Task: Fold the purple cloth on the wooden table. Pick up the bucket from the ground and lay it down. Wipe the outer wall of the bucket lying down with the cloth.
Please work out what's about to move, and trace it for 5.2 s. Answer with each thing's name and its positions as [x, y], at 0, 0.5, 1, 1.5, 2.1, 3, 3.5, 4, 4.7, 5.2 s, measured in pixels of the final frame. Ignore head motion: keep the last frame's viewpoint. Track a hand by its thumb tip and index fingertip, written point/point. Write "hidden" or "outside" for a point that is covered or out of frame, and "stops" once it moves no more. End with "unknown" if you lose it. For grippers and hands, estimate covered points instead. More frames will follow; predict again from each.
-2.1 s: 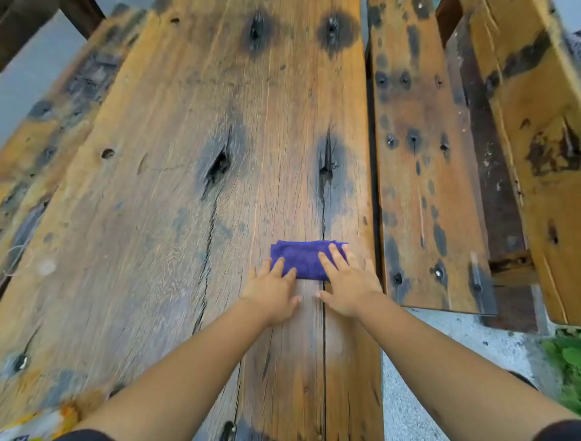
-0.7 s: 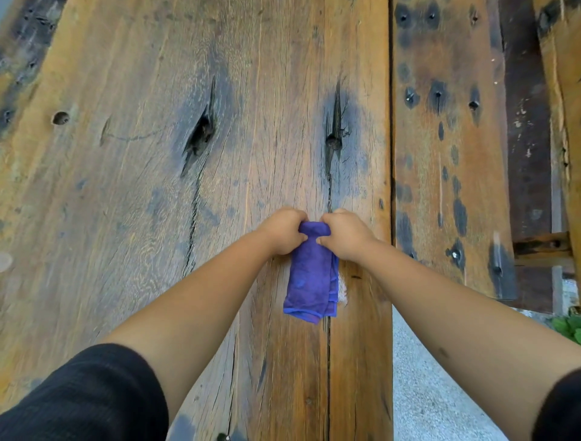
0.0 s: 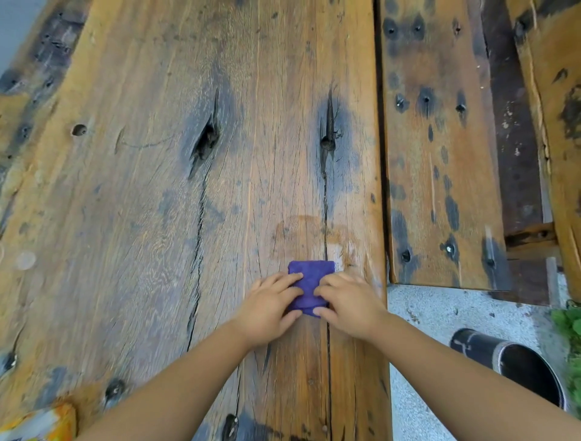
purple cloth: [311, 286] [310, 286] [397, 394] outside outside outside outside [557, 405] [508, 357] [504, 374]
black bucket with silver rim: [507, 367] [507, 367] [507, 367] [507, 367] [507, 367] [507, 367] [509, 375] [471, 377] [484, 361] [480, 357]
left hand: [299, 312]/[302, 290] [306, 300]/[294, 282] [378, 390]/[376, 355] outside outside [508, 402]/[514, 390] [533, 389]/[526, 379] [483, 358]/[481, 362] [495, 372]/[515, 364] [482, 362]/[506, 356]
right hand: [313, 309]/[313, 292] [310, 300]/[318, 282] [395, 404]/[413, 355] outside outside outside outside [546, 401]/[579, 407] [505, 356]/[511, 349] [504, 373]/[506, 367]

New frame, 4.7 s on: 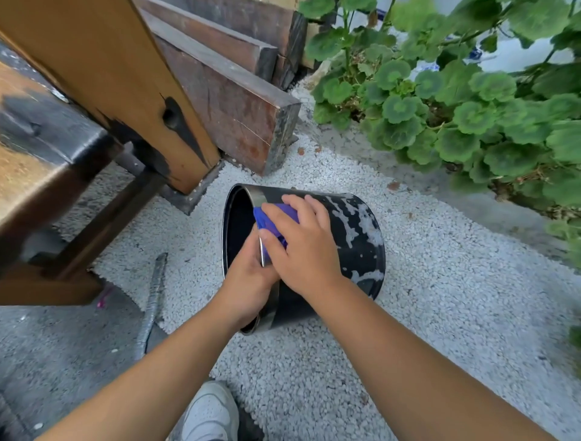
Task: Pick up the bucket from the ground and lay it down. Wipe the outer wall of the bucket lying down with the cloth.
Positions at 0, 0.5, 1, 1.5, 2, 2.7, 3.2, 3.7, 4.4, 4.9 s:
purple cloth: [277, 223] [327, 244] [377, 241] [392, 225] [352, 213] [293, 233] [292, 241] [318, 231] [367, 238] [352, 257]
black bucket with silver rim: [304, 257] [299, 258] [301, 256] [299, 254] [300, 250] [298, 249] [298, 248] [297, 251] [298, 247] [295, 239]
left hand: [292, 267]/[294, 220] [272, 276]/[277, 225] [280, 267]/[264, 208] [282, 256]/[260, 207] [299, 251]/[277, 207] [280, 219]/[280, 210] [276, 221]/[280, 201] [282, 236]/[268, 203] [300, 223]/[272, 188] [249, 207]/[245, 201]
right hand: [268, 229]/[268, 206] [324, 245]/[321, 232] [375, 248]/[374, 231] [396, 211]/[402, 202] [347, 205]/[347, 194] [291, 225]/[290, 201] [274, 247]/[281, 203] [308, 224]/[314, 203] [363, 227]/[370, 215] [346, 248]/[359, 232]

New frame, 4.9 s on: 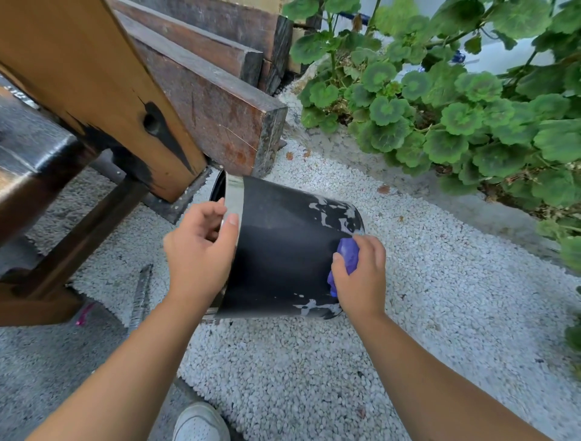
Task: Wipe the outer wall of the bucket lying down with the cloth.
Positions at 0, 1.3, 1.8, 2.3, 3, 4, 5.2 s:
purple cloth: [344, 264] [267, 216] [343, 230] [388, 253] [365, 243] [296, 222] [335, 190]
black bucket with silver rim: [283, 247] [283, 252] [284, 251] [289, 252] [281, 236] [282, 247] [284, 261]
left hand: [232, 215]/[228, 209] [282, 252]/[233, 196] [288, 253]/[243, 201] [283, 244]/[251, 198] [236, 209]/[212, 183] [236, 236]/[205, 201] [243, 236]/[207, 200]
right hand: [337, 254]/[351, 238] [251, 222]/[260, 198] [337, 222]/[344, 209] [394, 239]/[390, 235] [373, 221]/[371, 223] [286, 227]/[293, 207] [331, 166]/[339, 155]

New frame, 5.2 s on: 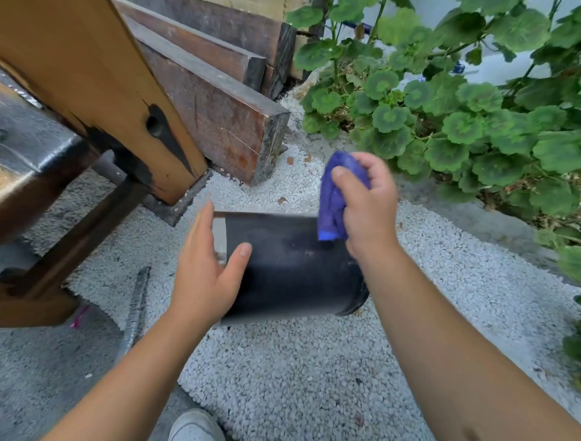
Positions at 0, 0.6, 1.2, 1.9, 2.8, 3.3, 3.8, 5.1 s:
purple cloth: [339, 195] [298, 226] [350, 223] [393, 232] [355, 211] [296, 235] [317, 237] [293, 217]
black bucket with silver rim: [286, 266] [287, 271] [290, 270] [291, 271] [287, 245] [289, 246] [283, 252] [295, 259]
left hand: [246, 240]/[210, 203] [237, 233]/[229, 209] [248, 220]/[216, 198] [241, 234]/[245, 208] [276, 245]/[253, 205] [280, 241]/[255, 204] [260, 245]/[237, 211] [300, 272]/[270, 221]
right hand: [335, 172]/[343, 161] [290, 232]/[292, 208] [349, 224]/[346, 207] [397, 212]/[389, 208] [341, 189]/[360, 177] [276, 235]/[303, 207] [304, 243]/[315, 218] [283, 231]/[284, 204]

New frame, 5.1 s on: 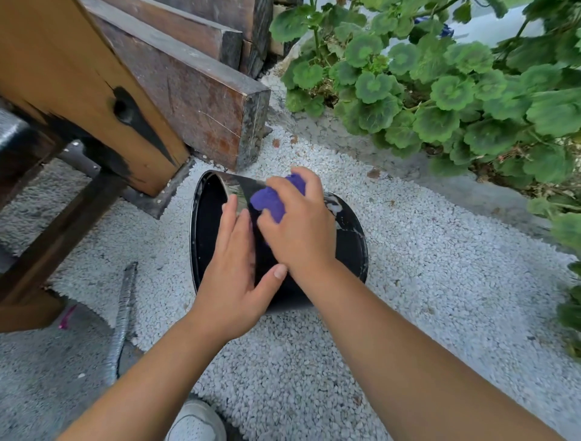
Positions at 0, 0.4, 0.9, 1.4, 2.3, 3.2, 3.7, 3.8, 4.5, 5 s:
purple cloth: [276, 199] [340, 210] [342, 221] [317, 216] [304, 211] [342, 193] [268, 200] [270, 205] [335, 215] [370, 215]
black bucket with silver rim: [279, 244] [276, 243] [275, 245] [268, 245] [269, 247] [274, 258] [278, 259] [278, 260] [275, 268] [274, 275]
left hand: [284, 257]/[250, 205] [276, 258]/[243, 206] [251, 229]/[225, 184] [264, 237]/[226, 187] [271, 258]/[237, 195] [257, 287]/[230, 231] [288, 226]/[241, 177] [292, 234]/[239, 180] [280, 270]/[237, 199] [233, 252]/[191, 202]
right hand: [265, 215]/[266, 186] [331, 225]/[333, 202] [344, 211]/[361, 184] [308, 231]/[318, 188] [306, 216]/[307, 190] [340, 165]/[343, 168] [253, 203]/[270, 178] [265, 205]/[275, 182] [337, 214]/[339, 193] [368, 197]/[368, 199]

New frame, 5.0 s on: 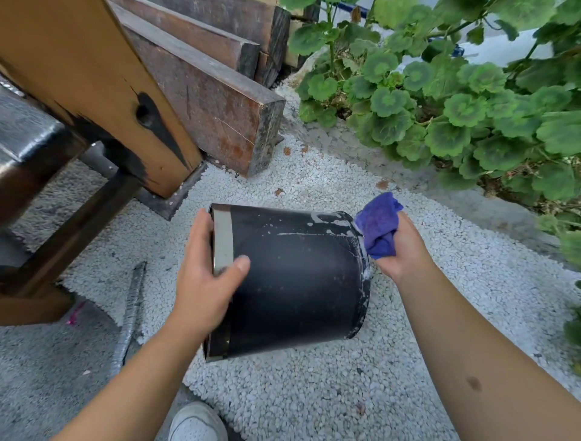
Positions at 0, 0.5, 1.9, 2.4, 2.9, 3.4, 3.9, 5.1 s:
purple cloth: [379, 225] [391, 215] [331, 182] [285, 219] [346, 221] [320, 187] [353, 210] [298, 200]
black bucket with silver rim: [287, 279] [282, 247] [276, 238] [286, 236] [282, 238] [277, 246] [286, 249] [289, 246]
left hand: [249, 254]/[210, 205] [217, 228]/[208, 205] [258, 219]/[226, 180] [261, 213]/[237, 172] [255, 220]/[228, 182] [256, 248]/[219, 203] [266, 264]/[231, 217] [280, 243]/[248, 198]
right hand: [378, 207]/[379, 209] [393, 196]/[390, 201] [324, 184]/[351, 138] [280, 230]/[292, 209] [341, 221]/[351, 200] [319, 178]/[333, 151] [351, 202]/[354, 186] [295, 196]/[298, 166]

